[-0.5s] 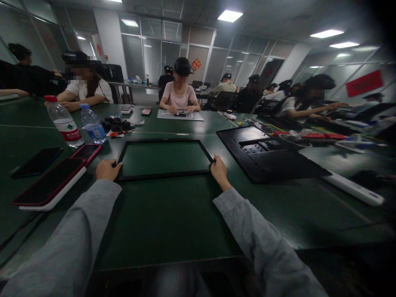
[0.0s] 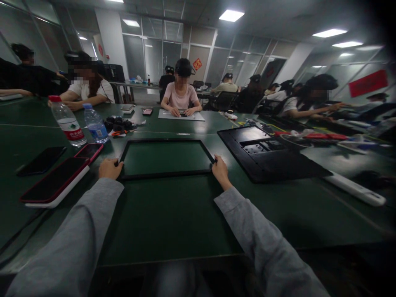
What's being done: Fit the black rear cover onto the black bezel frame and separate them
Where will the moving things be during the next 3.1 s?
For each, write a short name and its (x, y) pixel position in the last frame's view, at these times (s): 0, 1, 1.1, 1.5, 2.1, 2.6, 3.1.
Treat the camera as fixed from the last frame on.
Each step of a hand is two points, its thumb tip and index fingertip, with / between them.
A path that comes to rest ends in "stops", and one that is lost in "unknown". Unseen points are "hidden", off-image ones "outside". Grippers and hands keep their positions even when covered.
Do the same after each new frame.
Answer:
left hand: (122, 162)/(119, 162) (122, 162)/(120, 162) (122, 162)/(119, 162) (121, 162)/(119, 162) (91, 163)/(81, 153) (80, 171)/(42, 164) (79, 169)/(44, 166)

